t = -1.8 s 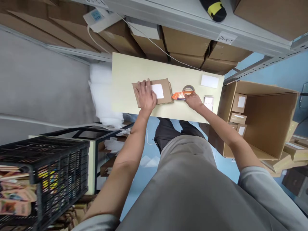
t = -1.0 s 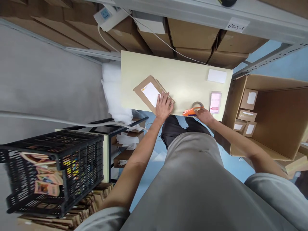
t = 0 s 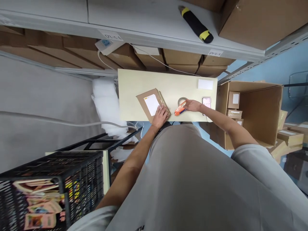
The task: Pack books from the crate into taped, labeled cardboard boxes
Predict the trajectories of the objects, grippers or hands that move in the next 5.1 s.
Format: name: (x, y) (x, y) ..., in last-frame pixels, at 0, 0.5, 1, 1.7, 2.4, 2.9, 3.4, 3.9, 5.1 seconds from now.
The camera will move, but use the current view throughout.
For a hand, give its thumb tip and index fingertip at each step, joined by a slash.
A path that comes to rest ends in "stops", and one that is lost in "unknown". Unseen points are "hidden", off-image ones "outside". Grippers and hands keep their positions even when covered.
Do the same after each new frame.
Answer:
small labeled cardboard box: (153, 105) (145, 95) stops
orange and blue tape dispenser: (181, 107) (174, 107) (176, 110) (175, 106) (177, 107) (172, 109) (174, 113) (176, 96) hidden
left hand: (168, 115)/(169, 114) (159, 110)/(162, 109) (160, 109)/(163, 109) (160, 108)/(163, 107) (162, 109)/(164, 107) (161, 108)/(164, 107) (162, 108)/(165, 107) (164, 110)/(165, 106) (154, 99)/(156, 98)
right hand: (186, 108)/(184, 108) (173, 113)/(176, 107) (178, 112)/(179, 110) (175, 111)/(178, 104) (178, 112)/(180, 106) (170, 113)/(175, 111) (171, 115)/(177, 115) (175, 99)/(182, 100) (168, 97)/(169, 90)

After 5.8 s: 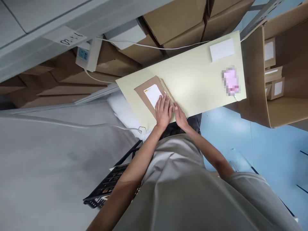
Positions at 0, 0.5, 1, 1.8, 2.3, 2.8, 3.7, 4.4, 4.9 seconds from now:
small labeled cardboard box: (154, 96) (159, 100) (178, 94) (182, 93) (185, 84) stops
white shipping label: (222, 49) (222, 49) (222, 49) (222, 49) (222, 49) (222, 49) (216, 51) (218, 49) (204, 51)
left hand: (171, 106)/(171, 97) (159, 73)/(158, 73) (163, 99)/(167, 104) (165, 97)/(167, 97) (171, 102)/(170, 94) (169, 91)/(170, 85) unknown
right hand: (175, 106)/(172, 102) (181, 105)/(174, 105) (199, 86)/(196, 87) (196, 82)/(197, 82) (206, 88)/(203, 88) (223, 72)/(218, 71) (227, 53)/(224, 53) (230, 45)/(226, 51) (210, 47)/(209, 58)

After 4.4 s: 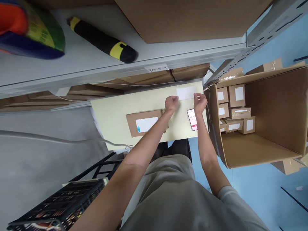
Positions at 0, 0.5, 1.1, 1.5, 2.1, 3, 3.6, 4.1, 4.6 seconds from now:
white shipping label: (186, 93) (170, 95) (170, 96) (170, 97) (134, 132) (41, 185) outside (8, 225) (9, 227)
left hand: (178, 97)/(178, 98) (162, 87)/(156, 98) (164, 90)/(158, 99) (162, 91)/(155, 101) (117, 126)/(126, 134) (52, 191)/(65, 171) (11, 224)/(36, 197) (20, 227)/(52, 197) outside/(54, 197)
right hand: (196, 92)/(194, 95) (177, 92)/(178, 99) (178, 88)/(180, 94) (179, 88)/(181, 93) (174, 92)/(178, 96) (52, 194)/(91, 175) outside/(39, 208) (22, 225)/(54, 206) (28, 219)/(52, 207)

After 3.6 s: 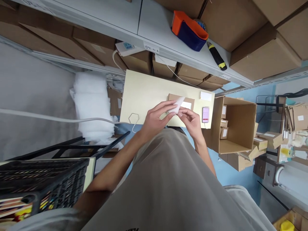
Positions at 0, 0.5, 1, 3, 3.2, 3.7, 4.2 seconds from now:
white shipping label: (177, 106) (182, 110) (183, 111) (63, 107) (68, 101) (131, 98) (186, 103)
left hand: (176, 113)/(179, 107) (182, 115)/(185, 110) (183, 114)/(184, 111) (39, 110)/(55, 116) (51, 106)/(63, 113) (123, 95)/(125, 100) (182, 107)/(180, 108)
right hand: (178, 113)/(176, 114) (182, 114)/(181, 116) (183, 113)/(181, 116) (95, 69)/(98, 74) (106, 75)/(106, 78) (141, 100)/(145, 103) (188, 106)/(187, 109)

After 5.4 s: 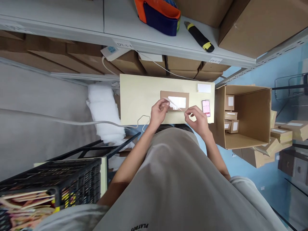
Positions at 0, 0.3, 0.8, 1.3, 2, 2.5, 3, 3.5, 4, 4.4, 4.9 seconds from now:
left hand: (170, 102)/(169, 100) (168, 104)/(166, 105) (167, 100)/(168, 101) (167, 101)/(168, 103) (167, 102)/(167, 103) (167, 102)/(167, 104) (172, 103)/(168, 103) (167, 99)/(166, 100) (177, 108)/(175, 99) stops
right hand: (186, 114)/(184, 116) (186, 114)/(186, 116) (186, 100)/(188, 103) (184, 102)/(186, 104) (184, 102)/(186, 104) (184, 102)/(185, 104) (181, 102)/(185, 104) (184, 100)/(184, 102) (177, 104)/(178, 97) stops

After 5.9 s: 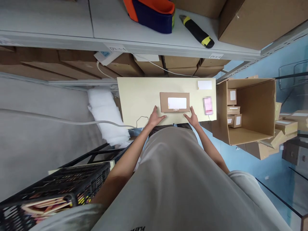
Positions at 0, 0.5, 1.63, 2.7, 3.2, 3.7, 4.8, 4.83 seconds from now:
small labeled cardboard box: (175, 102) (174, 103) (194, 110) (228, 126) (236, 109) (239, 96) stops
white shipping label: (177, 103) hidden (204, 105) (242, 119) hidden hidden hidden hidden
left hand: (166, 116)/(157, 105) (159, 105)/(158, 103) (186, 106)/(184, 100) (237, 127)/(233, 123) (251, 105)/(250, 99) (249, 102)/(248, 99) (186, 163)/(182, 157) (179, 169)/(175, 162)
right hand: (184, 113)/(190, 106) (187, 104)/(187, 103) (208, 122)/(207, 121) (248, 126)/(245, 126) (256, 114)/(251, 113) (249, 113)/(245, 113) (203, 140)/(198, 132) (196, 145)/(192, 137)

